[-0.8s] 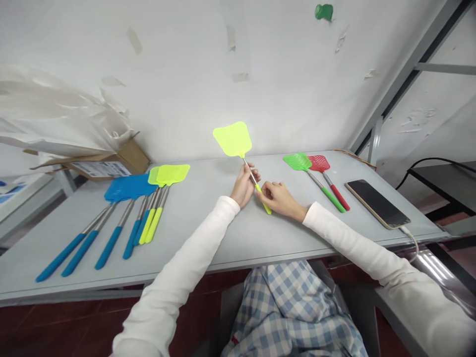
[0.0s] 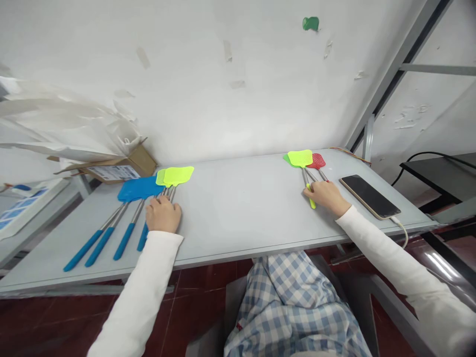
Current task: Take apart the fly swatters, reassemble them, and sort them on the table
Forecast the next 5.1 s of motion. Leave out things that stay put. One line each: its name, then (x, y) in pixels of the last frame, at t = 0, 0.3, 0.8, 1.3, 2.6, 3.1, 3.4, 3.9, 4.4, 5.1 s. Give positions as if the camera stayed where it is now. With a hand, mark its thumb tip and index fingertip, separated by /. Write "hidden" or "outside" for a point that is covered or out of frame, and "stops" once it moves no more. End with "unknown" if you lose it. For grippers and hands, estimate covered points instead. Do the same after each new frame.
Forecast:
neon yellow fly swatter: (305, 176) (309, 174) (300, 174) (296, 160) stops
neon yellow fly swatter: (172, 193) (180, 194) (228, 173) (267, 169) (255, 163) (227, 167) (225, 170) (230, 173) (233, 172) (230, 176)
left hand: (178, 203)/(169, 198) (179, 204)/(179, 200) (222, 181)/(223, 176) (262, 172)/(263, 172) (244, 168)/(240, 172) (220, 170)/(218, 171) (221, 172)/(218, 172) (231, 174)/(227, 179) (232, 177)/(241, 167) (239, 176)/(239, 175)
right hand: (308, 189)/(313, 195) (310, 186)/(315, 193) (305, 187)/(311, 192) (274, 171)/(271, 167) (284, 158)/(281, 158) (304, 152)/(298, 154) (278, 174)/(276, 175) (282, 181)/(274, 175) (280, 183)/(283, 171) (290, 161)/(286, 160)

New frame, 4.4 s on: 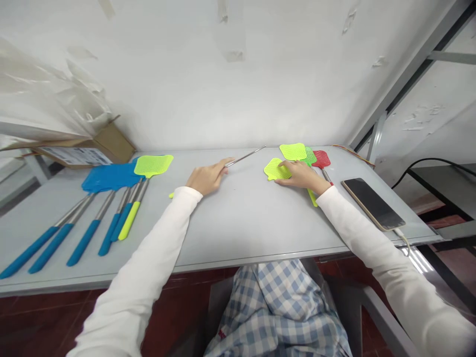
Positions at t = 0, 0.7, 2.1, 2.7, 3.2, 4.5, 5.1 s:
neon yellow fly swatter: (222, 167) (219, 172) (245, 176) (258, 171) (265, 175) (273, 175) (272, 173)
left hand: (222, 172)/(233, 160) (230, 171)/(231, 169) (239, 179)/(236, 181) (235, 174)/(231, 174) (247, 179)/(245, 179) (254, 181)/(251, 180) (262, 179)/(253, 180)
right hand: (276, 182)/(280, 168) (291, 158)/(285, 157) (292, 170)/(281, 175) (301, 155)/(299, 157) (267, 177)/(270, 176) (262, 169)/(271, 166) (266, 156)/(270, 163)

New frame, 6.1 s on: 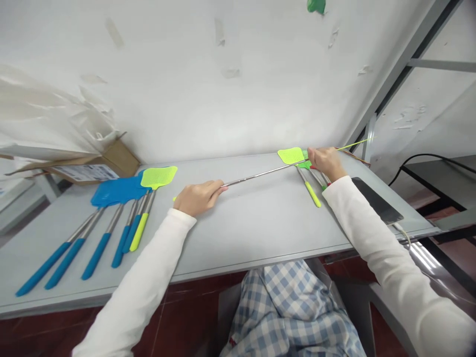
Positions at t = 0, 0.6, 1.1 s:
right hand: (307, 150)/(311, 160) (297, 152)/(302, 164) (285, 163)/(285, 162)

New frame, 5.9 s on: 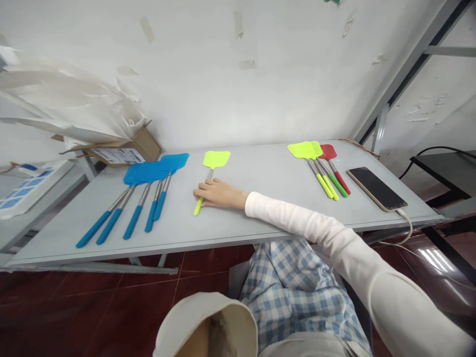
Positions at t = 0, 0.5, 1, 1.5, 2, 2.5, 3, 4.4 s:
neon yellow fly swatter: (209, 178) (256, 176) (261, 170) (265, 160) (270, 160) (266, 156) (268, 162) (272, 148)
right hand: (199, 206)/(199, 198) (266, 173)/(259, 170) (269, 166)/(267, 166) (277, 160)/(270, 160) (282, 156)/(275, 158) (285, 152)/(279, 154) (271, 162)/(271, 163) (310, 139)/(306, 141)

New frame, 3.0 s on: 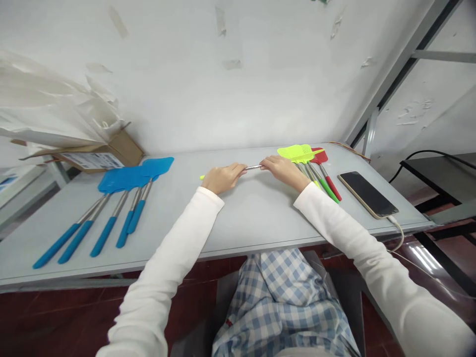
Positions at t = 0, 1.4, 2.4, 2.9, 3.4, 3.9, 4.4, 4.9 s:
neon yellow fly swatter: (257, 167) (261, 152) (258, 166) (258, 171) (260, 157) (259, 149) (255, 155) (258, 157)
left hand: (244, 171)/(242, 169) (220, 165)/(221, 163) (253, 171)/(250, 169) (254, 175)/(250, 172) (237, 164)/(235, 164) (214, 162)/(211, 162) (210, 164)/(208, 165) (227, 165)/(224, 167)
right hand: (260, 167)/(260, 168) (300, 143)/(297, 145) (263, 166)/(262, 163) (265, 170)/(263, 170) (285, 150)/(282, 153) (316, 138)/(310, 140) (308, 146)/(302, 148) (295, 151)/(291, 156)

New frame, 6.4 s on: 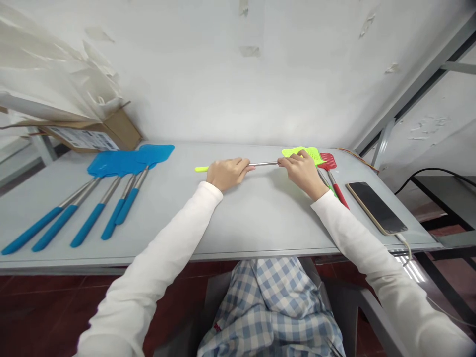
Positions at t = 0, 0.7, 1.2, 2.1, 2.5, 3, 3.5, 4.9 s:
neon yellow fly swatter: (263, 165) (234, 149) (268, 172) (298, 171) (291, 152) stops
blue fly swatter: (141, 178) (141, 178) (141, 178) (149, 178) (210, 171) (258, 161) (264, 169) (263, 152)
left hand: (254, 167)/(245, 170) (244, 154)/(248, 162) (238, 169)/(241, 180) (149, 185)/(146, 183) (200, 179)/(202, 171) (250, 164)/(250, 160) (258, 174)/(252, 171) (209, 158)/(202, 161)
right hand: (287, 163)/(279, 166) (258, 182)/(262, 187) (280, 197)/(291, 209) (298, 183)/(301, 176) (304, 183)/(305, 178) (270, 168)/(265, 159) (274, 169)/(270, 168) (321, 147)/(317, 149)

